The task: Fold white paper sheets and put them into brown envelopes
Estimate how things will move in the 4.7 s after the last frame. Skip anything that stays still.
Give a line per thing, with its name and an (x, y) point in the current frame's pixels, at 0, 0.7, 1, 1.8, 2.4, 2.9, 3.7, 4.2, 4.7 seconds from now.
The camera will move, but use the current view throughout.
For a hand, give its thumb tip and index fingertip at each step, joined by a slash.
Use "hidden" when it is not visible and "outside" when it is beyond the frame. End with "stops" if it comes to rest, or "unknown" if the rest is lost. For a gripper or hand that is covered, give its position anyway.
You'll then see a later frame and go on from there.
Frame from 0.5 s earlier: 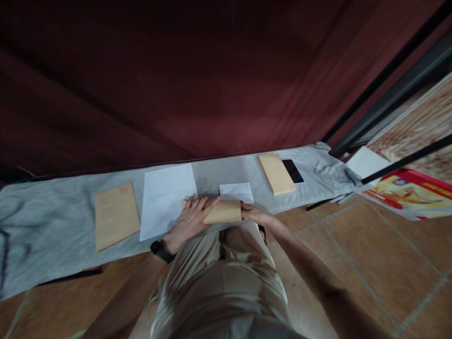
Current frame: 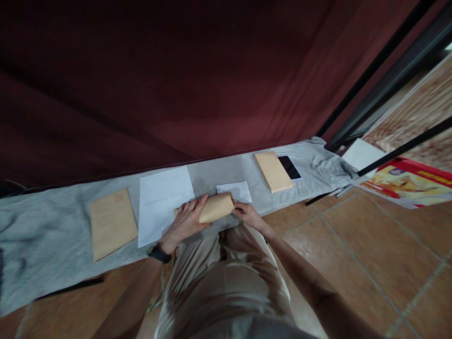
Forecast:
folded white paper: (234, 192) (233, 190) (233, 191) (245, 199) (246, 198) (239, 203) (232, 200) stops
right hand: (233, 212)/(231, 213) (239, 198)/(248, 192) (243, 196)/(247, 194) (259, 199)/(256, 200) (257, 199)/(257, 204) (241, 202)/(243, 211) (227, 209)/(227, 210) (231, 207)/(235, 199) (229, 208)/(231, 209)

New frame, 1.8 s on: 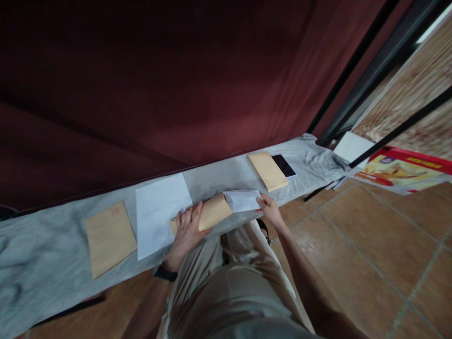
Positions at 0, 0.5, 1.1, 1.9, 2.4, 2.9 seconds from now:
folded white paper: (242, 201) (242, 200) (237, 205) (230, 203) stops
right hand: (256, 199)/(253, 201) (254, 199)/(255, 205) (239, 204)/(241, 212) (225, 213)/(225, 213) (229, 210)/(232, 202) (227, 211)/(229, 212)

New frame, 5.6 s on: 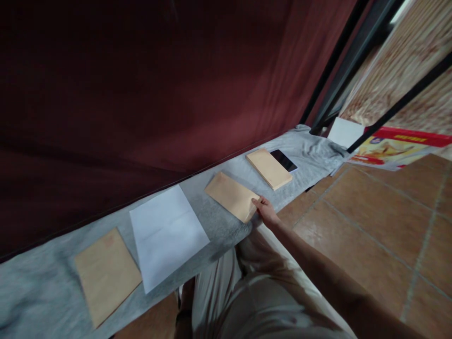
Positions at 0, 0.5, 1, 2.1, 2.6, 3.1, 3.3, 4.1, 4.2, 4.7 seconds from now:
right hand: (252, 199)/(253, 201) (251, 199)/(251, 200) (252, 199)/(252, 200) (245, 209)/(246, 210) (244, 207)/(245, 210) (248, 208)/(251, 216) (252, 199)/(251, 206) (224, 187)/(223, 178) (224, 188)/(223, 178) (236, 199)/(231, 190)

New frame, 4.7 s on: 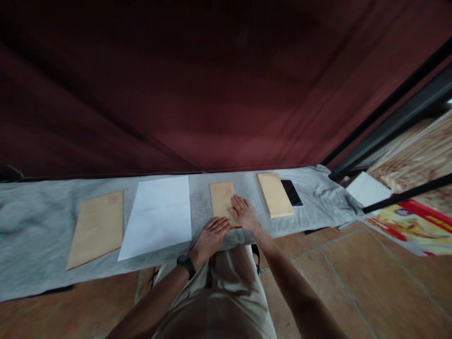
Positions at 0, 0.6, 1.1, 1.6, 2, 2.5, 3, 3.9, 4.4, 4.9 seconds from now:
left hand: (223, 235)/(233, 228) (225, 209)/(228, 199) (232, 196)/(236, 187) (235, 200)/(239, 191) (237, 207)/(239, 198) (238, 217)/(241, 206) (239, 231)/(242, 217) (229, 229)/(235, 224) (225, 228)/(234, 222) (217, 240)/(228, 229)
right hand: (232, 211)/(231, 200) (237, 219)/(232, 211) (239, 219)/(232, 212) (242, 219)/(234, 214) (244, 218)/(236, 217) (247, 217)/(240, 218) (247, 217)/(241, 218) (247, 220)/(239, 219) (232, 242)/(228, 228) (235, 240)/(231, 227)

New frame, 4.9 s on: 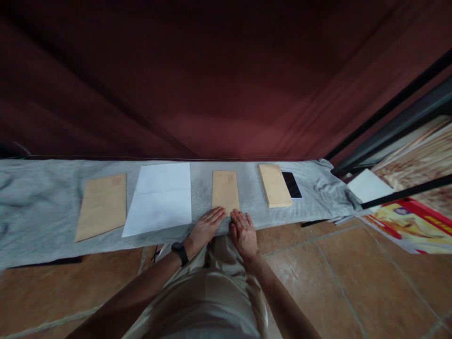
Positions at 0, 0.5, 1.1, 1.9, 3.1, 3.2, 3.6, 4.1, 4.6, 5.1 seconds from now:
left hand: (216, 225)/(227, 216) (223, 231)/(226, 215) (226, 234)/(225, 216) (223, 234)/(221, 215) (228, 212)/(232, 199) (230, 207)/(235, 195) (236, 192)/(237, 182) (235, 186)/(238, 176) (234, 199)/(238, 190) (232, 213)/(236, 202)

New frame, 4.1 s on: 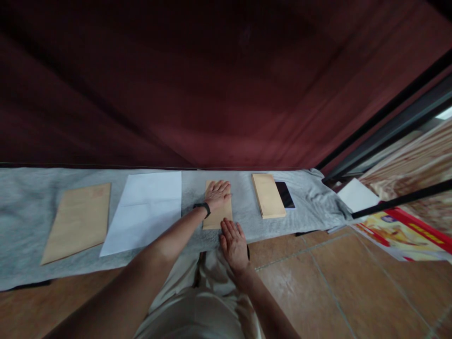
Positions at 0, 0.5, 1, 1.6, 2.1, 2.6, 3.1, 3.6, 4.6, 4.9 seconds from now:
brown envelope: (218, 205) (218, 205) (218, 203) (218, 204) (218, 204) (220, 202) (228, 201) (220, 204) (223, 207) (223, 208)
left hand: (229, 196)/(232, 186) (227, 210)/(232, 200) (225, 226)/(229, 213) (216, 243)/(218, 224) (208, 236)/(210, 222) (211, 224)/(213, 212) (221, 223)/(220, 217) (213, 227)/(210, 215) (225, 195)/(227, 184) (228, 193)/(231, 184)

